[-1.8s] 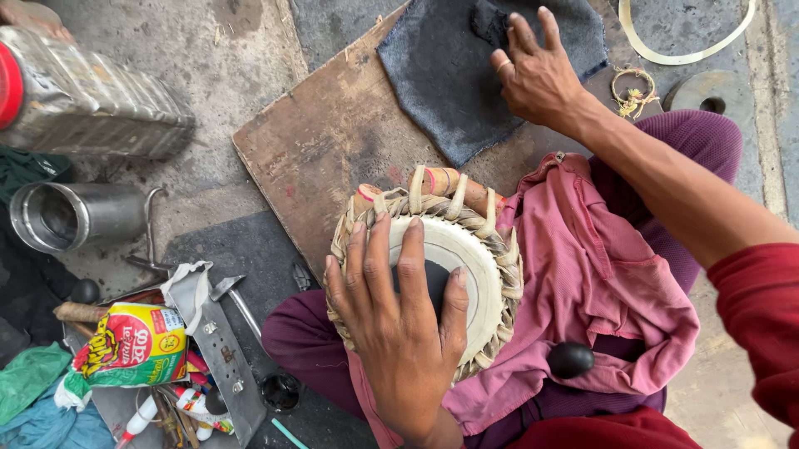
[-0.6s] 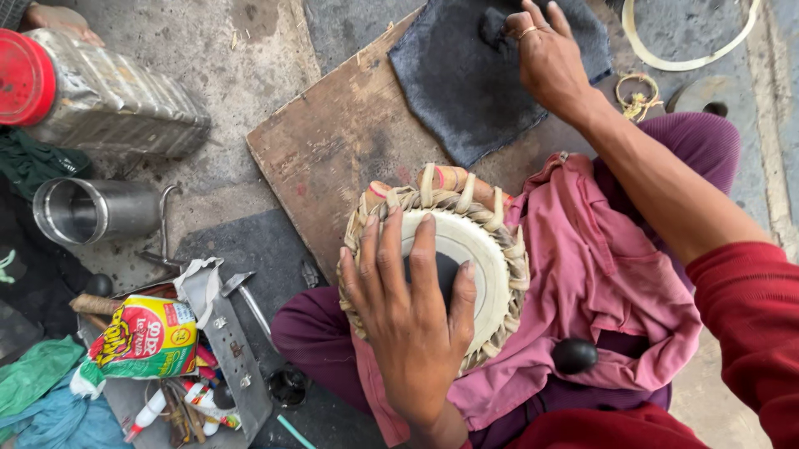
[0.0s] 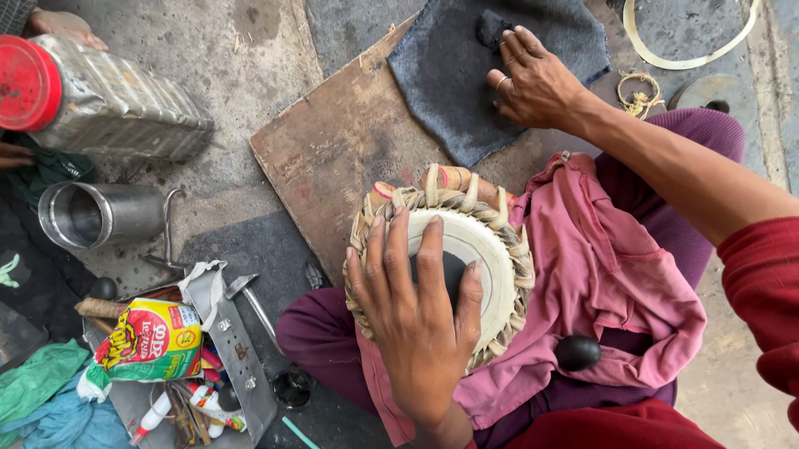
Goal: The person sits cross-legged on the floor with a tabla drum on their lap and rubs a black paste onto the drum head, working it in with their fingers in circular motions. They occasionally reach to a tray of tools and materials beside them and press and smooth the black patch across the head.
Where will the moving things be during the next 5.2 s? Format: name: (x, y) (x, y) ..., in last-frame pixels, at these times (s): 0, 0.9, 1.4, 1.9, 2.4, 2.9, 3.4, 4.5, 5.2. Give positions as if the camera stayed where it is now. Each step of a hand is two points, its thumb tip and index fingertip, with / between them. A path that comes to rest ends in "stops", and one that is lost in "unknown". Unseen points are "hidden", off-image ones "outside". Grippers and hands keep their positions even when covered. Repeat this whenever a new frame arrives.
tabla drum with laced rim: (439, 277) (441, 275) (440, 275) (440, 278) (442, 276) (442, 278) (444, 278) (453, 282) (460, 280)
left hand: (476, 264)/(433, 220) (474, 264)/(432, 222) (473, 266)/(431, 226) (473, 267)/(433, 225) (477, 267)/(437, 224) (478, 266)/(438, 223) (481, 268)/(441, 226) (416, 238)/(410, 183) (419, 242)/(412, 199)
right hand: (497, 106)/(496, 70) (514, 60)/(506, 57) (495, 67)/(496, 48) (528, 59)/(511, 51) (506, 76)/(489, 57) (525, 56)/(507, 50) (518, 50)/(506, 45) (550, 200)/(517, 182) (504, 347)/(490, 325)

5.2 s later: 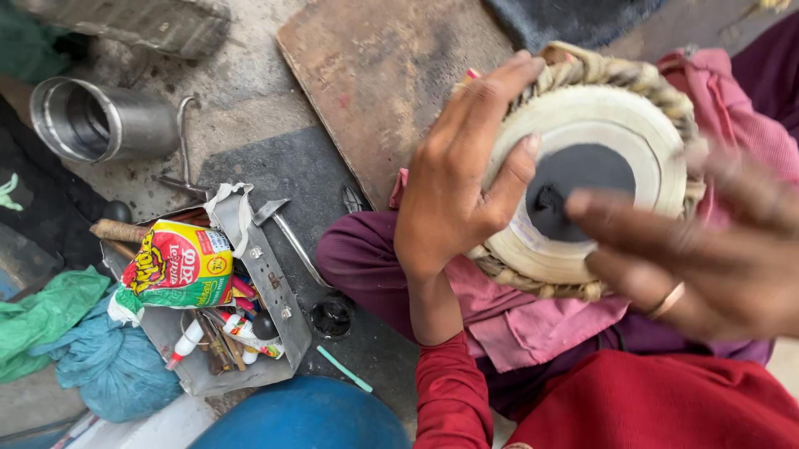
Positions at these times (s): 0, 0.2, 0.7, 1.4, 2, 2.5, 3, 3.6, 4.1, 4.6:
left hand: (524, 138)/(525, 78) (521, 135)/(522, 78) (516, 131)/(515, 77) (515, 132)/(514, 79) (514, 134)/(514, 82) (517, 134)/(518, 84) (522, 131)/(522, 80) (523, 130)/(520, 82) (513, 134)/(515, 89) (502, 124)/(518, 90)
right hand: (609, 270)/(598, 244) (603, 253)/(584, 221) (623, 227)/(618, 204) (625, 242)/(596, 224) (658, 227)/(648, 204) (638, 247)/(597, 207) (635, 232)/(630, 218) (619, 268)/(586, 222) (628, 246)/(593, 220) (642, 255)/(603, 220)

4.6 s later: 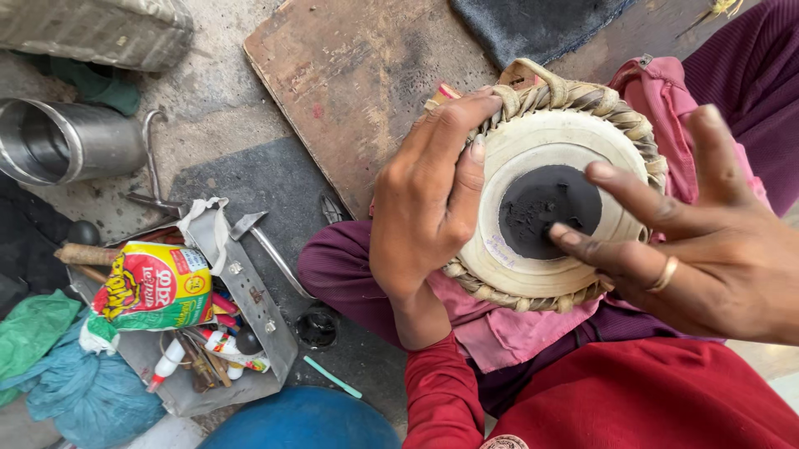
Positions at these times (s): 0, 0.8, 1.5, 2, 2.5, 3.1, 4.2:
left hand: (473, 141)/(488, 108) (479, 159)/(491, 117) (478, 161)/(490, 121) (474, 164)/(489, 120) (473, 163)/(490, 120) (472, 161)/(488, 121) (468, 154)/(481, 115)
right hand: (610, 258)/(573, 227) (594, 231)/(554, 199) (609, 232)/(578, 193) (579, 250)/(542, 213) (608, 272)/(576, 247) (626, 260)/(600, 225) (571, 253)/(553, 231)

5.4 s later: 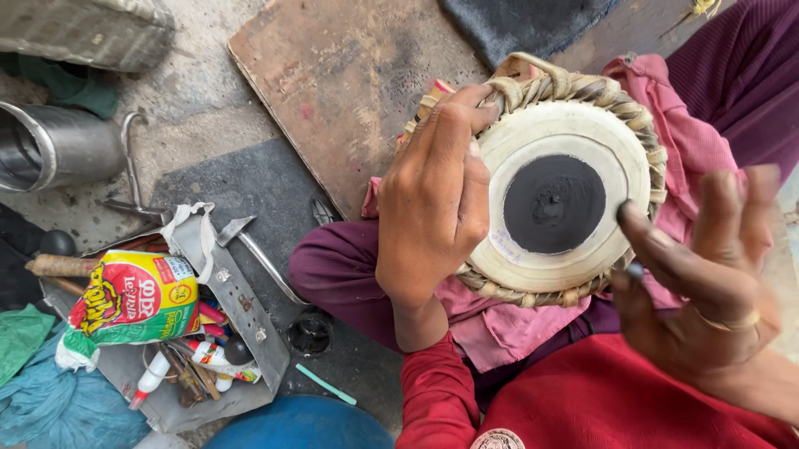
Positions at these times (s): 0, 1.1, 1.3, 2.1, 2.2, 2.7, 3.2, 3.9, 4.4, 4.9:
tabla drum with laced rim: (554, 193) (561, 189) (560, 191) (563, 192) (563, 192) (564, 194) (562, 196) (567, 198) (565, 194) (555, 177)
left hand: (465, 152)/(482, 118) (507, 147)/(494, 86) (511, 146)/(495, 85) (518, 144)/(493, 91) (518, 146)/(493, 93) (522, 147)/(495, 97) (511, 132)/(499, 96) (506, 133)/(498, 99) (498, 131)/(493, 99) (460, 130)/(461, 110)
right hand: (624, 258)/(647, 208) (602, 241)/(574, 213) (618, 227)/(583, 197) (608, 240)/(581, 203) (619, 236)/(587, 196) (620, 255)/(588, 221) (609, 238)/(583, 199) (616, 238)/(589, 203) (593, 227)/(564, 195) (667, 163)/(701, 112)

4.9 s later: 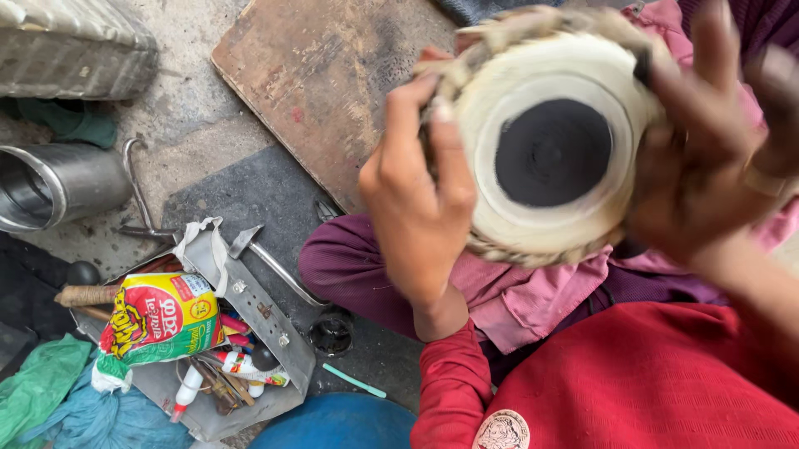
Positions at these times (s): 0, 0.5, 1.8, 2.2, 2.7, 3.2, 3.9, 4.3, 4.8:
tabla drum with laced rim: (552, 143) (567, 151) (574, 153) stops
left hand: (444, 108)/(443, 87) (522, 101)/(500, 35) (505, 86)/(496, 37) (501, 92)/(496, 43) (497, 95)/(494, 48) (499, 96)/(496, 50) (497, 95)/(495, 50) (496, 96)/(497, 51) (489, 98)/(494, 52)
right hand: (672, 112)/(703, 52) (626, 147)/(612, 109) (616, 230)/(581, 196) (621, 182)/(577, 147) (608, 199)/(568, 173) (621, 233)/(598, 209) (618, 238)/(598, 219) (614, 181)/(572, 150) (604, 231)/(579, 213)

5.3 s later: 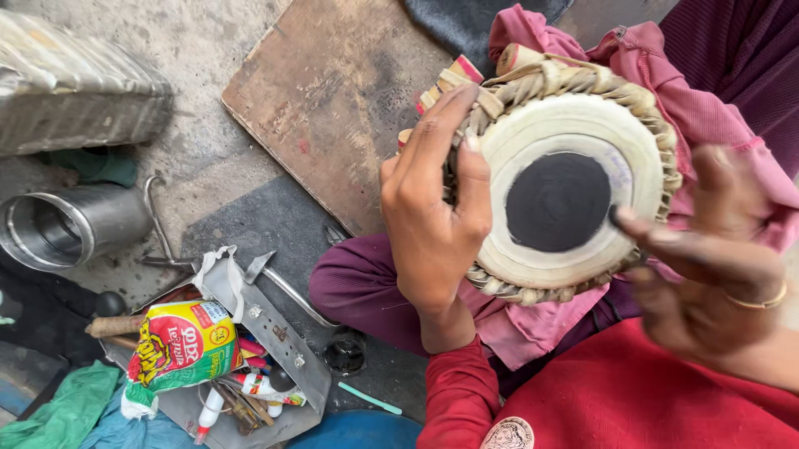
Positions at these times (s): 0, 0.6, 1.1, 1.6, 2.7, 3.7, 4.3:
tabla drum with laced rim: (558, 190) (567, 183) (577, 185) stops
left hand: (468, 148)/(469, 94) (486, 138)/(469, 87) (518, 145)/(494, 86) (516, 140)/(495, 87) (519, 146)/(495, 90) (513, 146)/(490, 97) (506, 147)/(489, 100)
right hand: (628, 231)/(627, 174) (620, 180)/(604, 126) (603, 235)/(559, 217) (631, 252)/(615, 228) (624, 263)/(581, 241) (597, 262)/(560, 240) (622, 259)/(602, 238)

